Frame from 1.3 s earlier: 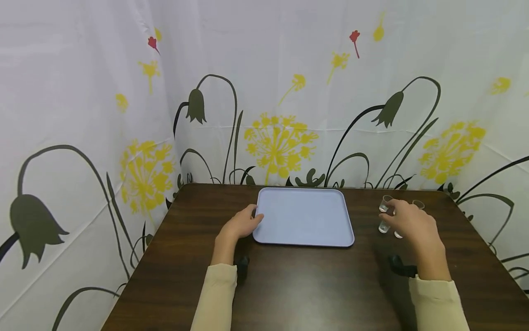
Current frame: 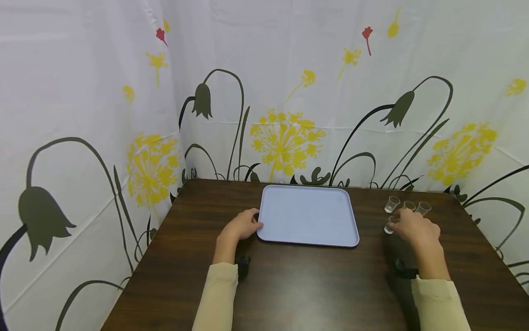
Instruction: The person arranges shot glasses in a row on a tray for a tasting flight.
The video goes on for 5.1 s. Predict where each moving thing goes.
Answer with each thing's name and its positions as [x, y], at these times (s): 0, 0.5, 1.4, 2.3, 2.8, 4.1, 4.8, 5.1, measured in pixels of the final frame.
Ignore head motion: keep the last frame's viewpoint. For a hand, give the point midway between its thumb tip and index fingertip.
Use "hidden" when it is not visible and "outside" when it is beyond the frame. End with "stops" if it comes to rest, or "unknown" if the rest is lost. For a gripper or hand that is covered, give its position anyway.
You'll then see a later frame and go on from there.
clear shot glass: [391, 225] [390, 224] [376, 208] [337, 203] [315, 201] [286, 207] stops
right hand: [380, 219] [378, 219] [365, 204] [322, 197] [301, 199] [273, 203] [273, 203] [281, 202]

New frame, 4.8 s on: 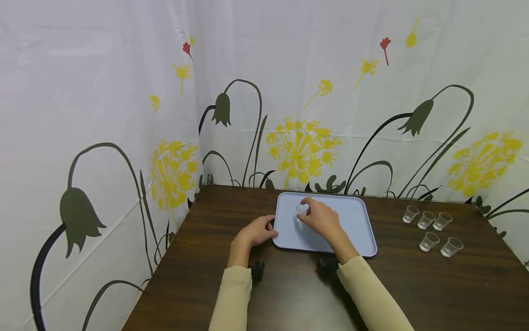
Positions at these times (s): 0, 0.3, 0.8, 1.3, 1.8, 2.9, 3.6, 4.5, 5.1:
clear shot glass: [429, 242] [429, 242] [429, 242] [429, 242] [429, 242] [429, 242] [428, 241] [422, 237] [400, 226]
right hand: [289, 209] [296, 208] [317, 209] [353, 211] [395, 219] [414, 228] [415, 237] [405, 233] [386, 223]

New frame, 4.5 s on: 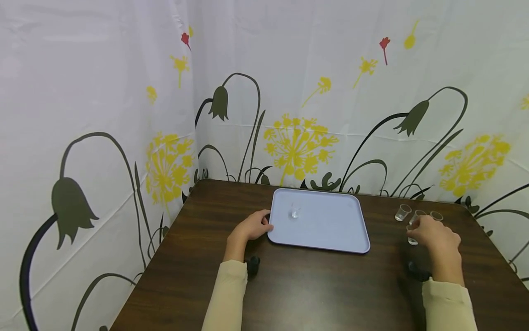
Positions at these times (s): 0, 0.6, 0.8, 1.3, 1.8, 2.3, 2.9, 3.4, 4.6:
clear shot glass: [414, 234] [394, 223] [386, 218] [365, 210] [344, 207] [329, 207] [314, 208] [310, 210] [306, 211]
right hand: [398, 230] [380, 221] [371, 219] [353, 212] [331, 204] [316, 203] [302, 203] [298, 205] [294, 207]

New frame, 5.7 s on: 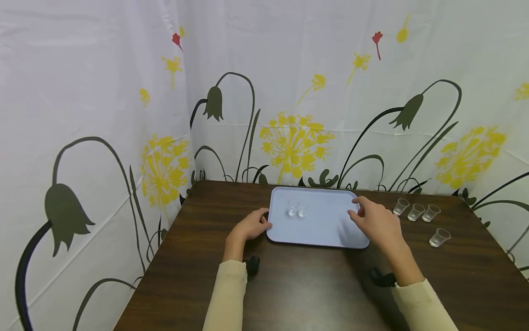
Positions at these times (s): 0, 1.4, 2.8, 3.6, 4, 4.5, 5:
clear shot glass: [440, 237] [440, 237] [406, 219] [354, 206] [340, 205] [327, 203] [316, 207]
right hand: [339, 207] [429, 224] [394, 210] [340, 203] [326, 202] [314, 201] [304, 203]

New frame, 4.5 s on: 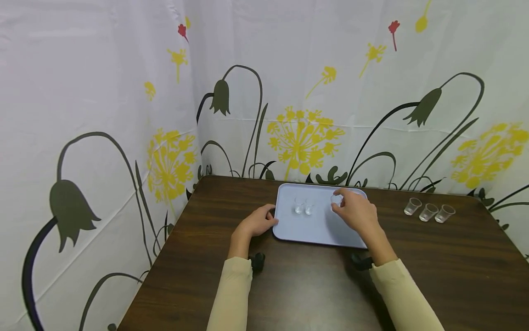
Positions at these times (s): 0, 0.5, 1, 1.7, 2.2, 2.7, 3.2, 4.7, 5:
clear shot glass: [336, 202] [324, 205] [322, 206] stops
right hand: [322, 199] [311, 201] [310, 202] [309, 203] [316, 208] [351, 203] [384, 196] [402, 203] [402, 204]

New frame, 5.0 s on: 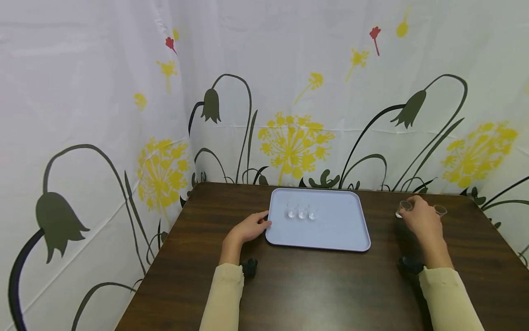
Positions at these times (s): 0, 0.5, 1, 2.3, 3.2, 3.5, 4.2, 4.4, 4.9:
clear shot glass: [403, 210] [399, 208] [382, 204] [340, 207] [325, 212] stops
right hand: [394, 205] [388, 203] [370, 199] [327, 204] [314, 208] [314, 208] [315, 206] [322, 207] [351, 200]

